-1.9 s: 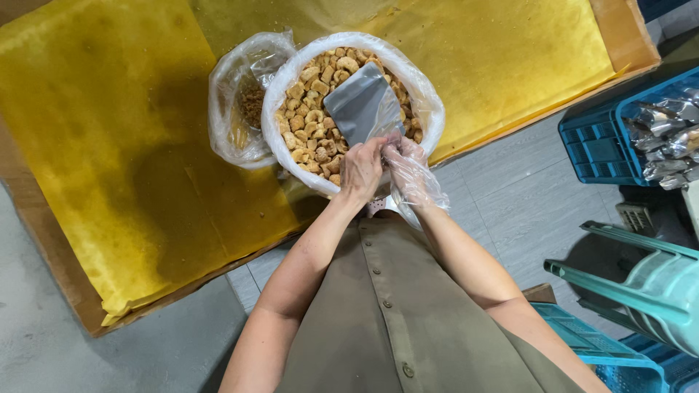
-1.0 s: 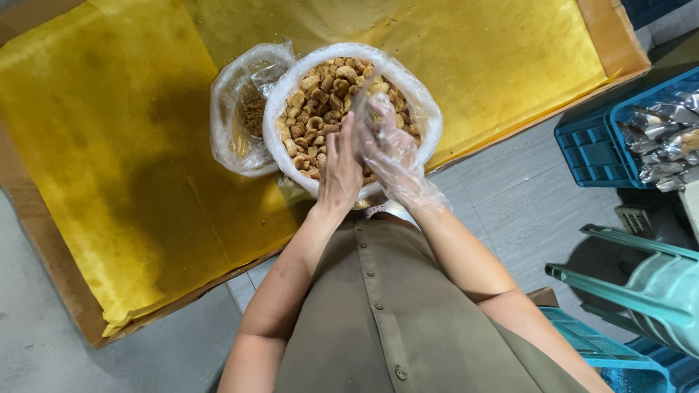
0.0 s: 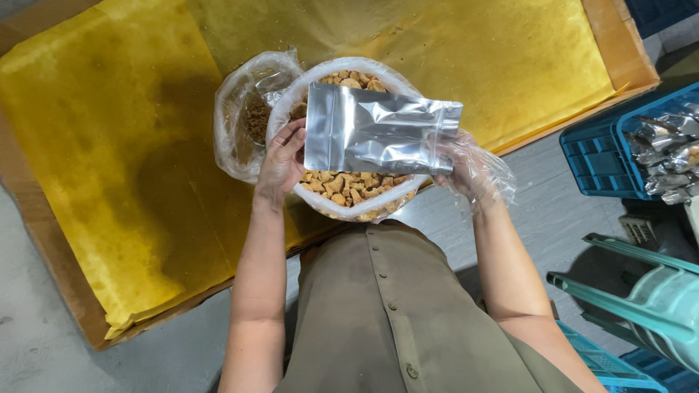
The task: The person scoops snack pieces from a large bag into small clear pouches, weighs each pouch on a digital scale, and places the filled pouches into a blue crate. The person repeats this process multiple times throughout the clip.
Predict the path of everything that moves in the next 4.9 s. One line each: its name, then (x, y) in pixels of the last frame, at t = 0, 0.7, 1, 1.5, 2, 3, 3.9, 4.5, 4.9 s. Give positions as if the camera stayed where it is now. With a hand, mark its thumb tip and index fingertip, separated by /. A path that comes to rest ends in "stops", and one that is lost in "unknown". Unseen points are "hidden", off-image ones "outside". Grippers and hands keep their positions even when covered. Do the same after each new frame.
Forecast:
clear and silver zip pouch: (380, 131) (369, 127) (369, 129) (370, 130) (371, 130) (381, 118) (336, 84) (329, 106) (333, 99)
left hand: (301, 132)/(304, 120) (321, 131)/(326, 119) (335, 144)/(335, 128) (340, 147)/(339, 134) (338, 143)/(339, 133) (321, 114)/(326, 123) (320, 70)/(335, 60) (290, 109)/(303, 95) (282, 107)/(306, 70)
right hand: (429, 141)/(426, 138) (395, 139)/(391, 136) (393, 139)/(388, 136) (395, 140)/(393, 132) (395, 141)/(393, 132) (429, 121)/(426, 128) (409, 82)/(407, 61) (368, 131)/(380, 85) (375, 139)/(390, 85)

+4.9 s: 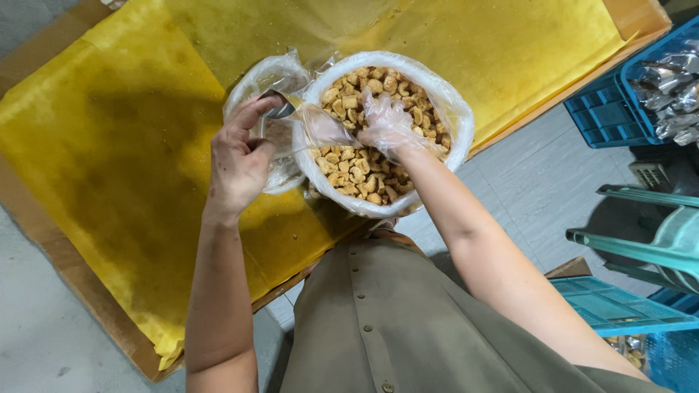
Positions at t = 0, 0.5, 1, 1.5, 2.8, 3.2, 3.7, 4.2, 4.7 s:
clear and silver zip pouch: (307, 126) (337, 111) (401, 118) (400, 113) (298, 99) (317, 107) (399, 119) (400, 113) (352, 115)
handful of golden snack pieces: hidden (411, 108) (448, 61) hidden hidden hidden hidden hidden hidden
handful of golden snack pieces: hidden hidden hidden hidden hidden (395, 126) (423, 79) hidden hidden
left hand: (257, 144)/(274, 102) (325, 124)/(333, 87) (415, 112)/(409, 73) (405, 109)/(402, 67) (283, 115)/(289, 66) (302, 133)/(309, 73) (402, 120)/(387, 78) (386, 110)/(393, 76) (329, 122)/(344, 86)
right hand: (363, 146)/(369, 87) (398, 102)/(400, 69) (491, 33)/(463, 28) (457, 34)/(428, 33) (370, 151)/(364, 127) (382, 138)/(374, 119) (466, 34)/(448, 29) (431, 41)/(421, 18) (437, 69)/(437, 56)

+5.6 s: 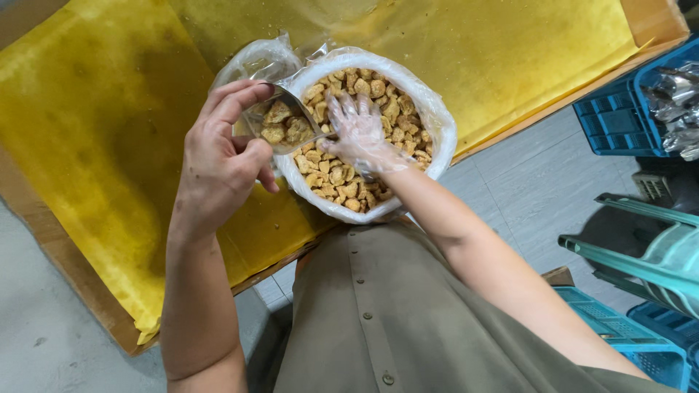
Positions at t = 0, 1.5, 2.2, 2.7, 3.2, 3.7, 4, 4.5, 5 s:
clear and silver zip pouch: (282, 120) (375, 126) (357, 133) (341, 145) (347, 138) (352, 139) (357, 137) (376, 141) (446, 189)
left hand: (257, 151)/(268, 97) (366, 128)/(375, 90) (337, 135)/(357, 99) (317, 157)/(340, 117) (325, 146)/(344, 114) (322, 147)/(346, 110) (333, 144)/(355, 112) (358, 131)/(382, 107) (437, 178)/(465, 161)
right hand: (325, 145)/(335, 92) (396, 60)/(407, 41) (438, 106)/(445, 96) (388, 148)/(388, 145) (408, 141)/(403, 128) (438, 99)/(438, 77) (411, 134)/(407, 119) (442, 172)/(443, 158) (538, 330)/(542, 320)

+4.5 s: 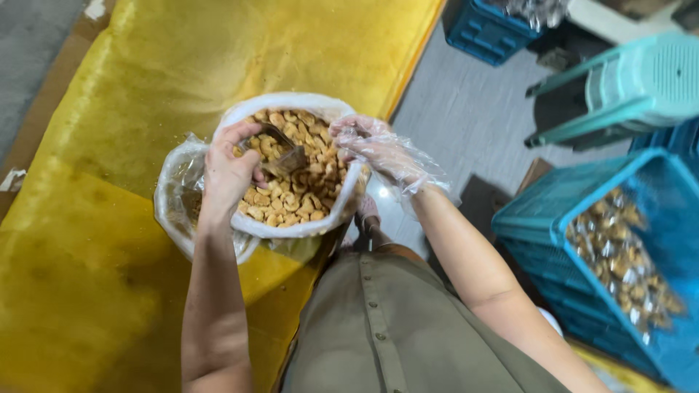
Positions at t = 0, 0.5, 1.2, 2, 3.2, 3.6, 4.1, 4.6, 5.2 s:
clear and silver zip pouch: (274, 153) (339, 147) (667, 288) outside outside (683, 301) (406, 134) (220, 84) (190, 25)
left hand: (253, 155)/(259, 127) (321, 143)/(332, 117) (660, 274)/(682, 263) outside outside outside (439, 216)/(371, 134) (268, 165)/(246, 107) (220, 69)/(194, 35)
right hand: (338, 140)/(334, 130) (511, 204)/(510, 194) (664, 366)/(668, 362) (675, 375)/(674, 369) (674, 353)/(652, 322) (642, 320)/(623, 287) (450, 210)/(437, 197) (304, 152)/(294, 144) (267, 77)/(249, 68)

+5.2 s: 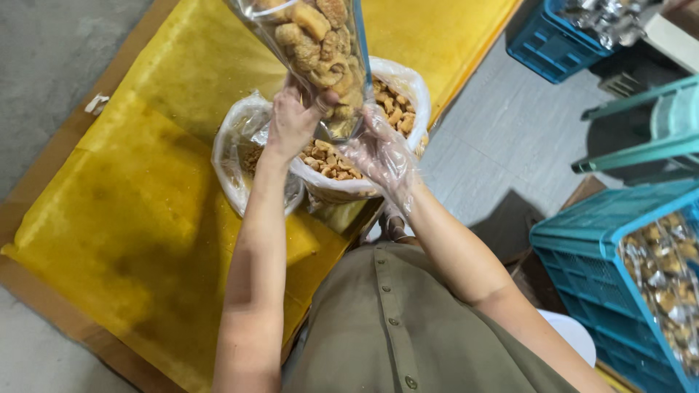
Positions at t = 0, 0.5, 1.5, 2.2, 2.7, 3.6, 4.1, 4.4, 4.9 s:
clear and silver zip pouch: (315, 57) (288, 38) (263, 39) (308, 44) (310, 55) (286, 39) (280, 43) (295, 42) (322, 45)
left hand: (337, 103)/(314, 64) (312, 96)/(275, 30) (316, 89)/(242, 36) (289, 68)/outside (292, 34)/(285, 40) (307, 100)/(253, 54) (287, 65)/(238, 25) (243, 48)/(180, 1) (261, 14)/outside
right hand: (370, 110)/(352, 98) (357, 83)/(336, 73) (338, 86)/(320, 77) (352, 87)/(331, 82) (361, 93)/(343, 86) (348, 82)/(330, 72) (344, 83)/(326, 74) (350, 80)/(333, 72) (363, 88)/(349, 83)

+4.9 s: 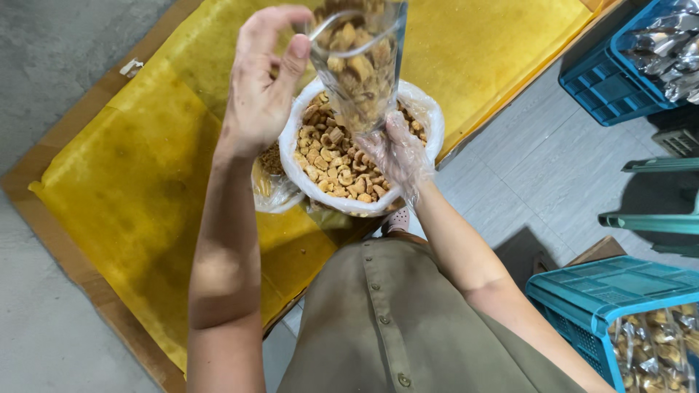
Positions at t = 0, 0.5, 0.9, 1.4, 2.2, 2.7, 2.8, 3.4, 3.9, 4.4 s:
clear and silver zip pouch: (357, 62) (337, 93) (305, 103) (306, 109) (330, 122) (336, 124) (331, 121) (342, 127) (331, 135) (327, 142)
left hand: (295, 45)/(290, 16) (299, 85)/(313, 52) (299, 101)/(306, 71) (289, 123)/(301, 89) (314, 137)/(330, 99) (308, 133)/(328, 100) (306, 134)/(327, 99) (317, 126)/(340, 94) (304, 140)/(327, 107) (300, 153)/(325, 115)
right hand: (390, 115)/(378, 104) (380, 123)/(370, 120) (386, 125)/(383, 124) (348, 161)/(354, 165) (369, 121)/(356, 110) (378, 95)/(371, 81) (383, 100)/(378, 85) (425, 131)/(422, 123) (409, 160)/(399, 159) (385, 165)/(389, 175)

